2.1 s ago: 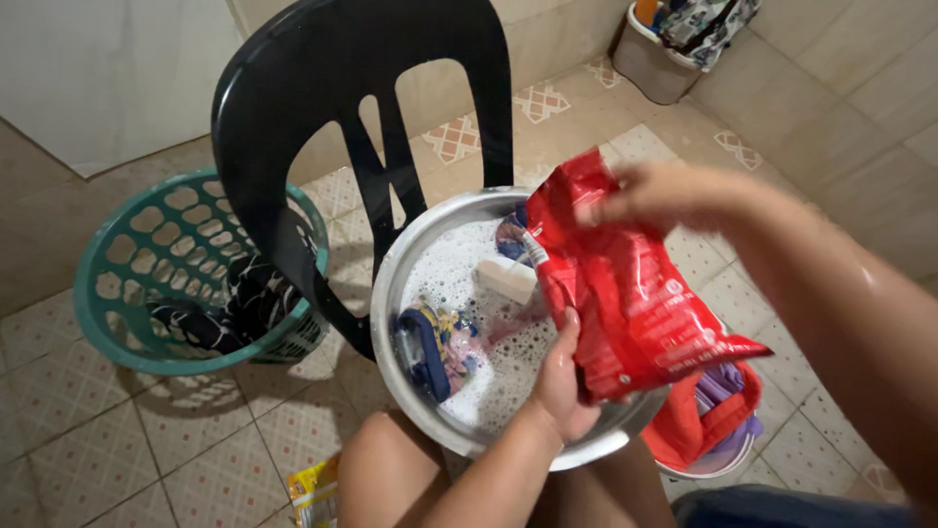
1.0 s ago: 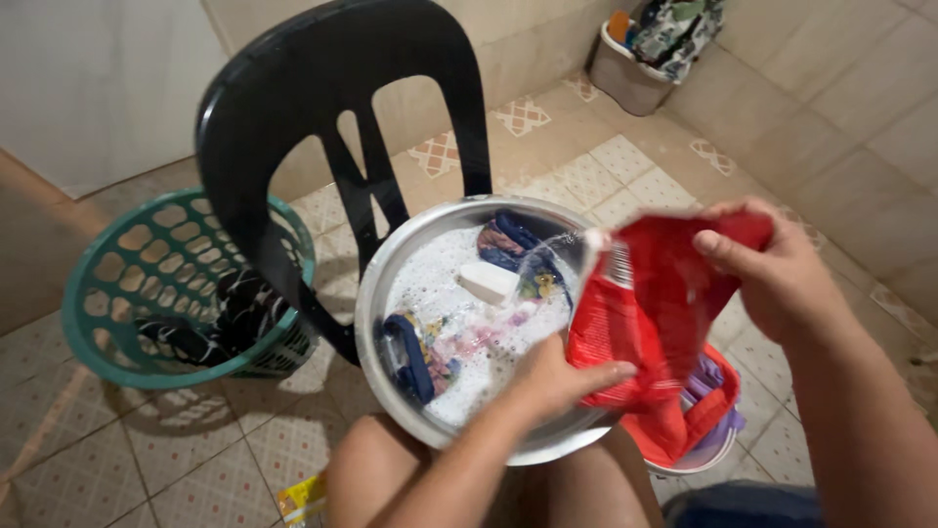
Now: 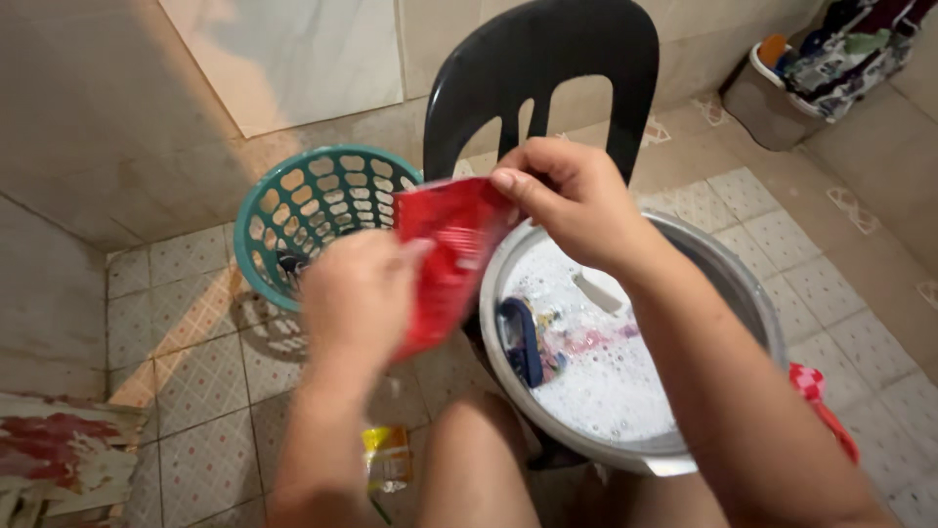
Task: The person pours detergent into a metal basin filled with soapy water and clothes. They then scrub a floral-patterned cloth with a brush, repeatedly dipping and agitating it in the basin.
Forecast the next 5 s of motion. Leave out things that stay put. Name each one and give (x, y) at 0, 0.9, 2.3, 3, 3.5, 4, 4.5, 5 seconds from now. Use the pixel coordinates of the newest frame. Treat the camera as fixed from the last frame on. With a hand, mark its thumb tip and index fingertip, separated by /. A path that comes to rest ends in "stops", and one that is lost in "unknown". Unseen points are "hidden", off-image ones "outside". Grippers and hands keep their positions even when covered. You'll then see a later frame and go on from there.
red detergent pouch: (447, 252) (409, 271) stops
white and blue scrub brush: (598, 290) (604, 291) (584, 312) (550, 322) (531, 328) (574, 321) (666, 274) (684, 283)
navy floral cloth: (564, 345) (564, 345) (545, 322) (532, 325) (547, 299) (539, 324) (555, 329) (576, 295)
left hand: (425, 245)/(394, 273) (445, 300)/(432, 284) (509, 310)/(497, 306) (503, 306)/(491, 298) (493, 305)/(481, 298) (495, 305)/(482, 302) (550, 346)/(504, 300) (544, 272)/(529, 239)
right hand: (503, 177)/(500, 190) (588, 321)/(600, 272) (567, 342)/(570, 312) (542, 349)/(541, 314) (529, 353)/(531, 318) (581, 343)/(567, 318) (655, 275)/(691, 238) (690, 295)/(697, 268)

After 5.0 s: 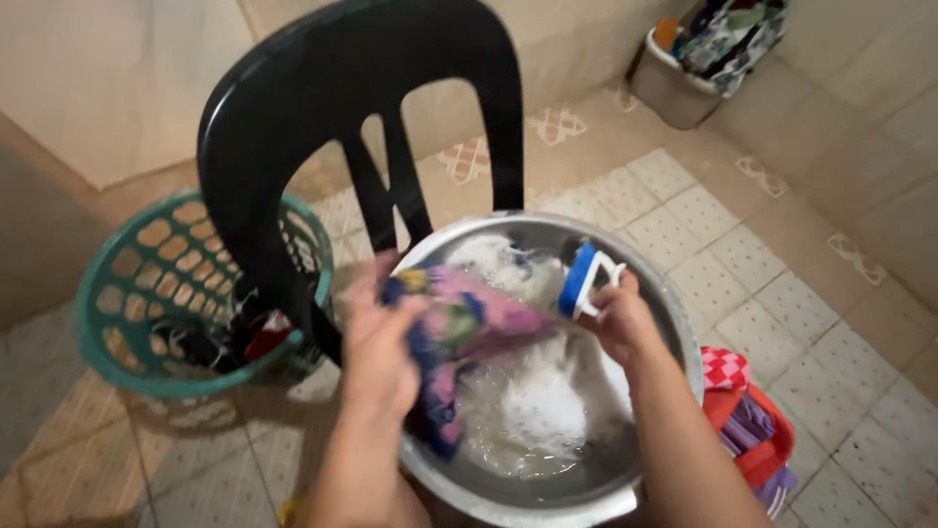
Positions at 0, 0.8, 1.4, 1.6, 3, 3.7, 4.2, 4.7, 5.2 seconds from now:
white and blue scrub brush: (589, 282) (425, 333) (515, 305) (516, 300) (424, 345) (516, 294) (586, 278) (471, 335) (514, 326)
navy floral cloth: (457, 326) (397, 306) (424, 339) (430, 351) (398, 316) (448, 341) (471, 325) (495, 302) (482, 330)
left hand: (417, 305)/(400, 266) (380, 326)/(375, 329) (402, 344)/(410, 333) (362, 324)/(415, 319) (398, 370)/(373, 353) (455, 317)/(445, 309) (459, 405)/(449, 388) (456, 369)/(438, 346) (432, 365)/(417, 354)
right hand: (596, 293)/(602, 262) (430, 354)/(441, 303) (513, 318)/(524, 287) (524, 275)/(518, 281) (428, 377)/(421, 331) (526, 285)/(540, 271) (589, 276)/(598, 250) (468, 356)/(484, 299) (522, 349)/(504, 310)

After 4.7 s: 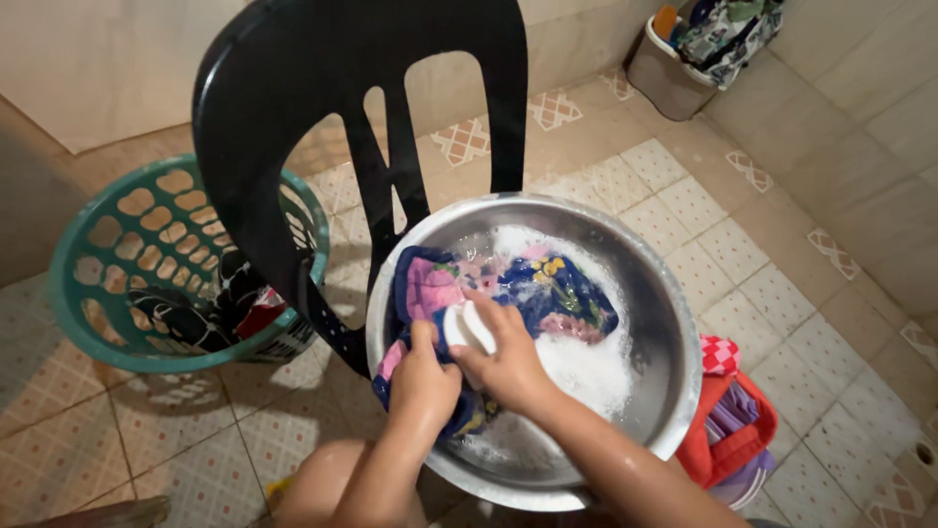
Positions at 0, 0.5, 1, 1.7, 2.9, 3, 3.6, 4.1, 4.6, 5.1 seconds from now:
white and blue scrub brush: (466, 329) (508, 321) (505, 308) (506, 318) (450, 331) (450, 344) (542, 305) (484, 340) (453, 325) (425, 332)
navy floral cloth: (491, 296) (477, 324) (470, 333) (464, 347) (486, 304) (495, 314) (494, 317) (447, 343) (432, 360) (461, 306)
left hand: (449, 362)/(432, 338) (425, 357)/(411, 345) (425, 353)/(412, 350) (416, 352)/(401, 347) (422, 357)/(414, 353) (423, 356)/(413, 349) (430, 295)/(413, 298) (383, 344)/(383, 349) (370, 351)/(375, 358) (372, 339)/(374, 351)
right hand: (463, 349)/(481, 292) (515, 344)/(499, 304) (500, 332)/(500, 296) (492, 343)/(507, 323) (452, 347)/(458, 327) (441, 368)/(457, 332) (527, 321)/(559, 279) (478, 368)/(473, 319) (441, 353)/(454, 309) (422, 361)/(431, 311)

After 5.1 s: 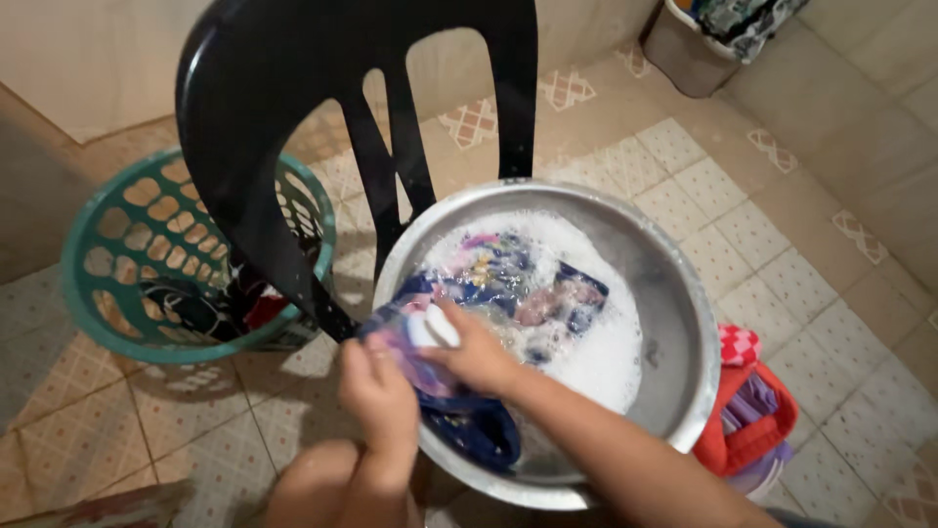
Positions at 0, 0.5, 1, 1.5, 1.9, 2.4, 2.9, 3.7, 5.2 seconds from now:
white and blue scrub brush: (432, 330) (592, 277) (499, 298) (455, 355) (477, 363) (514, 347) (476, 317) (583, 281) (482, 327)
navy floral cloth: (469, 305) (470, 341) (471, 374) (488, 327) (461, 380) (472, 391) (475, 387) (501, 378) (502, 305)
left hand: (376, 338)/(379, 350) (455, 274)/(448, 272) (441, 358)/(417, 339) (428, 359)/(418, 359) (428, 369)/(418, 373) (423, 362)/(410, 362) (429, 357)/(418, 355) (477, 344)/(469, 304) (447, 376)/(438, 386)
right hand: (429, 359)/(438, 308) (576, 279)/(612, 258) (489, 324)/(516, 266) (451, 379)/(448, 330) (478, 396)/(463, 345) (515, 374)/(499, 324) (466, 326)/(479, 271) (575, 283)/(599, 256) (477, 346)/(508, 291)

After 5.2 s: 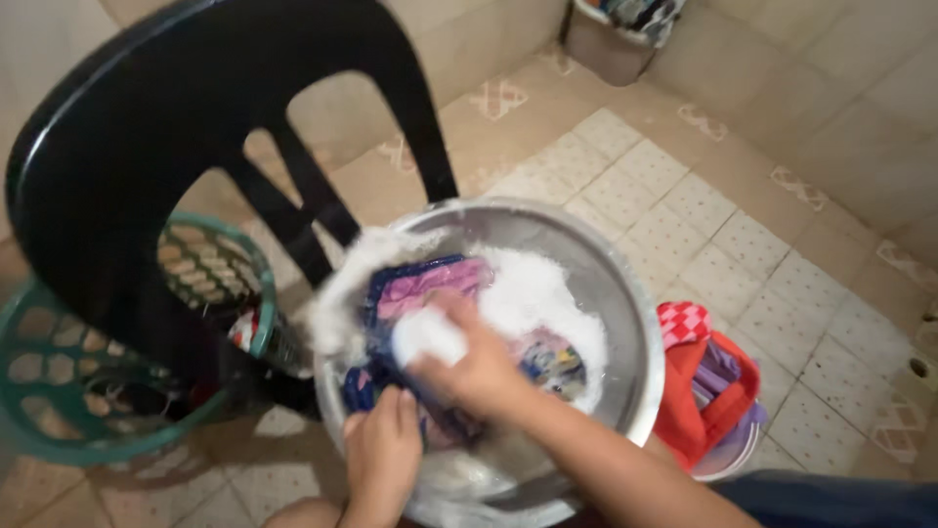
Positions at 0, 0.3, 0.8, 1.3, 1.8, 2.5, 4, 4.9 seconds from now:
white and blue scrub brush: (427, 342) (488, 308) (425, 382) (461, 339) (406, 391) (425, 314) (556, 264) (457, 342)
navy floral cloth: (447, 315) (440, 364) (456, 333) (432, 374) (460, 336) (456, 365) (444, 300) (440, 374)
left hand: (403, 398)/(399, 409) (385, 384)/(387, 401) (383, 382)/(386, 398) (386, 391)/(390, 409) (374, 390)/(379, 391) (418, 381)/(402, 399) (392, 314)/(360, 308) (399, 370)/(391, 366)
right hand: (426, 362)/(446, 302) (485, 335)/(482, 290) (438, 392)/(428, 339) (452, 356)/(445, 318) (408, 394)/(418, 334) (424, 340)/(423, 291) (563, 262)/(575, 219) (460, 370)/(443, 329)

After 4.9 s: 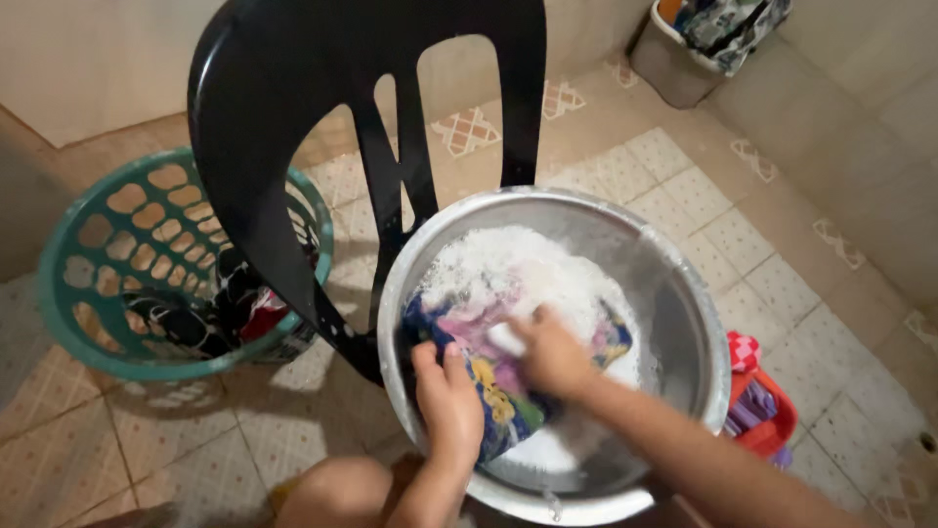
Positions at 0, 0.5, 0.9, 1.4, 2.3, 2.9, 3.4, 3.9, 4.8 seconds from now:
white and blue scrub brush: (509, 339) (552, 305) (464, 322) (504, 322) (595, 294) (466, 369) (492, 351) (526, 330) (628, 297)
navy floral cloth: (491, 367) (494, 368) (480, 394) (472, 371) (515, 336) (502, 338) (477, 381) (487, 386) (594, 327)
left hand: (453, 355)/(441, 350) (458, 347)/(449, 343) (422, 350)/(441, 343) (439, 361)/(435, 343) (476, 354)/(450, 346) (440, 362)/(434, 366) (433, 360)/(426, 365) (433, 372)/(425, 371) (642, 232)/(625, 224)
right hand: (506, 367)/(496, 323) (553, 329)/(550, 288) (445, 338)/(465, 286) (508, 354)/(509, 313) (586, 301)/(616, 269) (474, 381)/(481, 335) (491, 381)/(487, 336) (515, 346)/(536, 299) (642, 285)/(628, 284)

